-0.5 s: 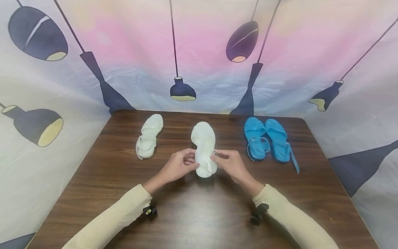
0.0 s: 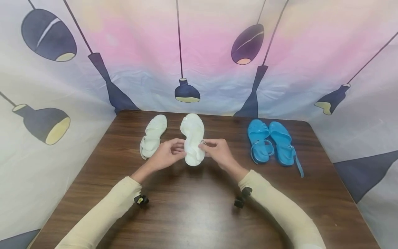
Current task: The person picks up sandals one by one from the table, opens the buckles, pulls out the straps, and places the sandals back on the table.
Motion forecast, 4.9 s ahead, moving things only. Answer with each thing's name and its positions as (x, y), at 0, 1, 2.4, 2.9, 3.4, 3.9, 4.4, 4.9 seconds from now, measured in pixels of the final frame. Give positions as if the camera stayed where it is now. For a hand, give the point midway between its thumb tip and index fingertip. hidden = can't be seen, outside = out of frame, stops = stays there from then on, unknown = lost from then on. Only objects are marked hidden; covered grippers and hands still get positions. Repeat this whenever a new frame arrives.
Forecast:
white sandal: (193, 139) (177, 135) (175, 136) (180, 137) stops
white sandal: (154, 136) (154, 136) (154, 136) (152, 136) (150, 128) (171, 127) (194, 137) (210, 149)
left hand: (181, 148) (138, 136) (139, 138) (138, 137) (135, 129) (154, 129) (177, 140) (196, 154)
right hand: (194, 144) (177, 138) (175, 138) (179, 132) (172, 127) (173, 128) (191, 141) (208, 155)

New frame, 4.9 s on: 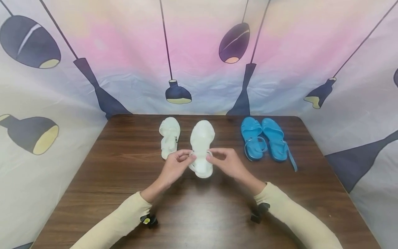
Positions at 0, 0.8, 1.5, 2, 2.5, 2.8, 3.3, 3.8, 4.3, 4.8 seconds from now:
white sandal: (202, 149) (211, 167) (212, 169) stops
left hand: (190, 155) (199, 171) (200, 177) (195, 178) (195, 182) (196, 184) (194, 183) stops
right hand: (201, 155) (210, 171) (212, 175) (200, 169) (199, 176) stops

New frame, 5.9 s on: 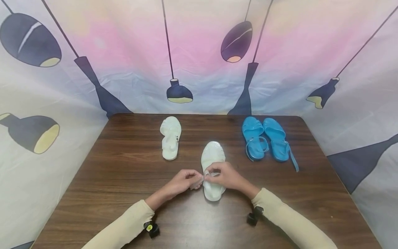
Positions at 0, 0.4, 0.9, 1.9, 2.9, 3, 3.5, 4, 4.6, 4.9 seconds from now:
left hand: (198, 181) (196, 182) (196, 183) (196, 182) (198, 179) (197, 178) (196, 179) (196, 178) (197, 177) (199, 173)

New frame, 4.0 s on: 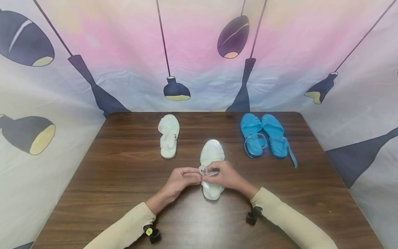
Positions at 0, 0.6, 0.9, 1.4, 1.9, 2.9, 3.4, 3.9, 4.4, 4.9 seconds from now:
left hand: (195, 177) (195, 175) (197, 171) (195, 166) (184, 175) (200, 173) (204, 176) stops
right hand: (198, 177) (198, 177) (198, 177) (199, 177) (199, 174) (204, 170) (204, 173) (206, 172) (210, 171) (202, 169)

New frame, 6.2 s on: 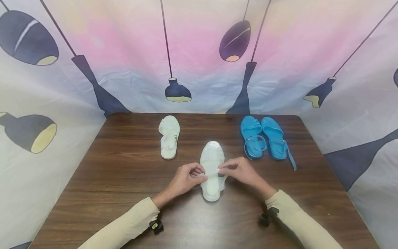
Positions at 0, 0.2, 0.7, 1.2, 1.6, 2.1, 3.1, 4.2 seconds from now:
right hand: (213, 170) (213, 169) (207, 165) (204, 173) (205, 173) (205, 175) (214, 168) (207, 162)

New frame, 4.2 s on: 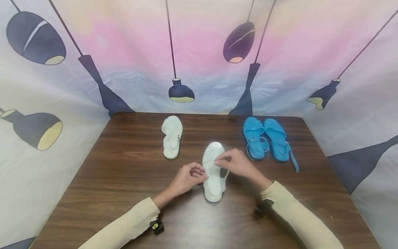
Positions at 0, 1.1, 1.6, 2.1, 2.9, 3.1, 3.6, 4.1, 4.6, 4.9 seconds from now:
white sandal: (214, 172) (214, 171) (214, 171) (214, 171) (210, 156) (206, 151) (190, 140) (164, 131) (149, 134) (146, 137)
left hand: (201, 175) (201, 176) (203, 178) (206, 179) (199, 163) (196, 158) (177, 146) (151, 138) (136, 140) (133, 142)
right hand: (210, 162) (220, 172) (215, 179) (214, 178) (210, 163) (206, 157) (193, 146) (182, 140) (172, 139) (171, 141)

